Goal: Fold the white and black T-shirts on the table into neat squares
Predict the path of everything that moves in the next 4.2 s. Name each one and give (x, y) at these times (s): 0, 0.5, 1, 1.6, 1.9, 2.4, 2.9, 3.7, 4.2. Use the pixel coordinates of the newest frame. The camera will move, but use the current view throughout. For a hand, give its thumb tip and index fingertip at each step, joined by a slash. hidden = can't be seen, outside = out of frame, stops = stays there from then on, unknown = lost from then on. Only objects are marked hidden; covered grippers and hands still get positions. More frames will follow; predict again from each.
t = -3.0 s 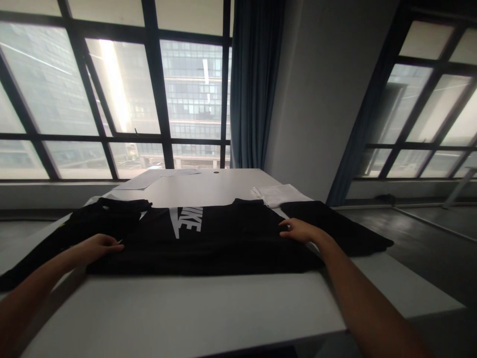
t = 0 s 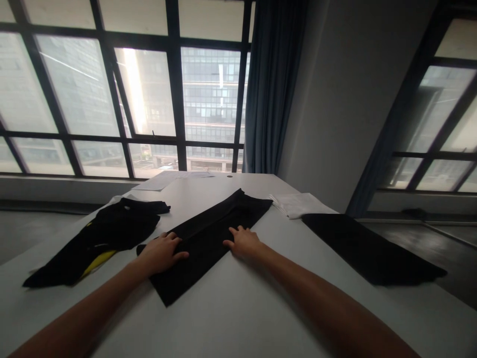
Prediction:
black Nike T-shirt: (207, 237) (231, 238) (241, 260) (233, 256) (233, 255) (234, 249) (233, 246) (229, 229) (234, 231)
left hand: (188, 253)/(183, 244) (201, 269)/(209, 256) (211, 290)/(220, 272) (219, 217)/(215, 210) (220, 214)/(217, 209) (226, 210)/(221, 202) (225, 226)/(219, 216) (220, 273)/(222, 257) (219, 261)/(223, 259)
right hand: (225, 238)/(231, 227) (243, 230)/(242, 223) (239, 230)/(242, 220) (237, 225)/(238, 208) (238, 222)/(237, 214) (235, 221)/(237, 222) (238, 231)/(238, 221) (249, 262)/(242, 256) (274, 259)/(267, 261)

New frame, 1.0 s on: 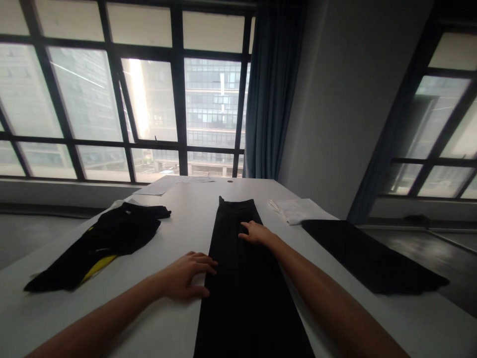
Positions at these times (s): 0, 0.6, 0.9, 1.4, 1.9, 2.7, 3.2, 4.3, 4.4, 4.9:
black Nike T-shirt: (241, 266) (233, 262) (233, 261) (234, 255) (233, 251) (229, 235) (234, 237) (230, 245) (231, 250) (228, 243)
left hand: (210, 296)/(220, 278) (219, 222)/(216, 215) (221, 219)/(217, 214) (227, 215)/(222, 207) (225, 231)/(219, 221) (220, 279)/(222, 263) (219, 266)/(223, 265) (203, 269)/(207, 272) (202, 269)/(207, 272) (199, 235)/(195, 227)
right hand: (240, 235)/(243, 225) (237, 230)/(238, 213) (239, 228)/(238, 219) (235, 226)/(238, 228) (238, 237)/(238, 227) (249, 268)/(242, 263) (274, 266)/(267, 267) (270, 262)/(262, 264) (270, 263)/(264, 266) (256, 235)/(257, 229)

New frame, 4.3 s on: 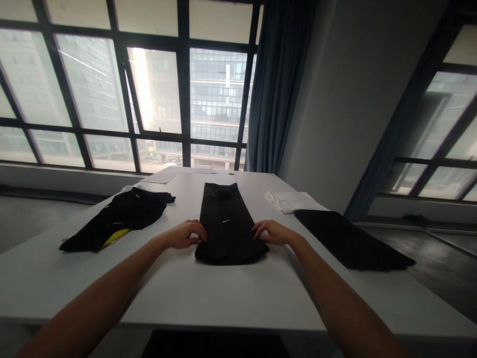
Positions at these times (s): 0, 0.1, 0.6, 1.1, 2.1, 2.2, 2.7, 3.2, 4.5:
black Nike T-shirt: (227, 225) (228, 228) (226, 225) (224, 226) (229, 233) (229, 233) (226, 231) (233, 241) (236, 249)
left hand: (203, 243)/(207, 245) (203, 242)/(207, 244) (201, 216)/(197, 211) (197, 237)/(198, 229) (201, 215)/(197, 208) (206, 221)/(204, 211) (216, 246)/(220, 232) (210, 228)/(211, 218) (220, 248)/(222, 232)
right hand: (261, 241)/(254, 242) (261, 240)/(255, 243) (251, 218)/(252, 215) (259, 238)/(249, 226) (257, 223)/(256, 220) (256, 223)/(256, 219) (236, 239)/(237, 227) (246, 220)/(248, 225) (256, 231)/(256, 228)

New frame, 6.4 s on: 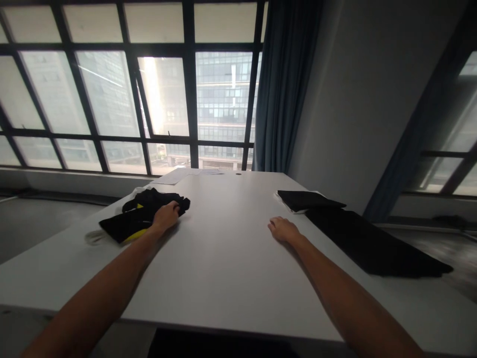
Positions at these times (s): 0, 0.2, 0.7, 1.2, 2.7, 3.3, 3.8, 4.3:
black T-shirt with yellow and white print: (143, 215) (191, 218) (215, 234) (220, 244) (241, 229) (236, 228) (238, 250) (231, 238)
left hand: (181, 210)/(181, 209) (217, 227)/(216, 224) (206, 225)/(200, 219) (221, 233)/(228, 230) (201, 218)/(200, 213) (192, 224)/(184, 228) (196, 228)/(199, 219) (179, 198)/(180, 195)
right hand: (270, 223)/(271, 222) (270, 223)/(269, 214) (254, 233)/(242, 220) (242, 238)/(232, 232) (253, 250)/(247, 235) (275, 222)/(273, 227) (276, 215)/(279, 212) (278, 191)/(281, 188)

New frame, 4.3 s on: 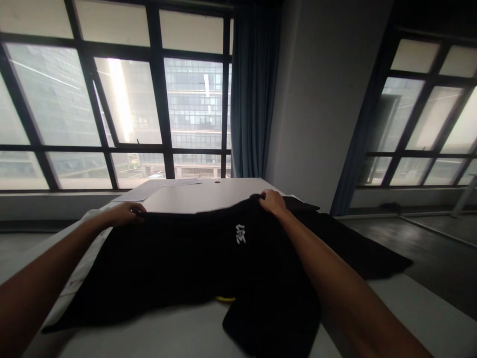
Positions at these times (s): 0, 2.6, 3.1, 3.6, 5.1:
black T-shirt with yellow and white print: (209, 264) (204, 249) (203, 250) (202, 249) (193, 264)
left hand: (142, 222)/(145, 217) (127, 248)/(123, 251) (118, 255)/(122, 247) (118, 262)/(121, 251) (154, 231)/(157, 224)
right hand: (257, 203)/(259, 198) (271, 227)/(273, 232) (277, 241)/(273, 233) (270, 245)/(270, 231) (242, 220)/(237, 214)

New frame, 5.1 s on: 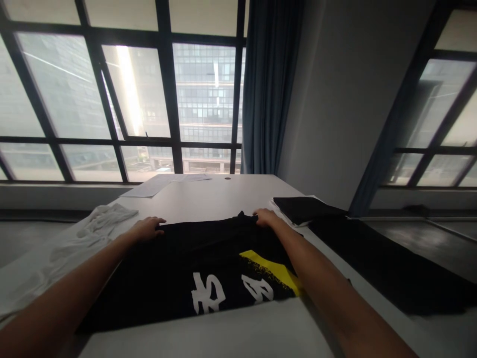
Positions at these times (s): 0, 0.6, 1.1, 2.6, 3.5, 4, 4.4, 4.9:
black T-shirt with yellow and white print: (205, 271) (219, 265) (227, 268) (189, 244) (244, 273) (249, 284) (245, 286) (238, 258)
left hand: (162, 232)/(166, 224) (136, 243)/(144, 239) (152, 264)/(158, 246) (141, 278)/(152, 248) (225, 316)/(230, 308) (213, 344)/(224, 333) (220, 336)/(217, 330) (212, 271)/(210, 252)
right hand: (259, 223)/(253, 216) (289, 247)/(288, 248) (294, 265)/(296, 250) (229, 215)/(235, 206) (280, 267)/(262, 266) (300, 316)/(268, 288) (288, 315)/(289, 307) (266, 254)/(265, 243)

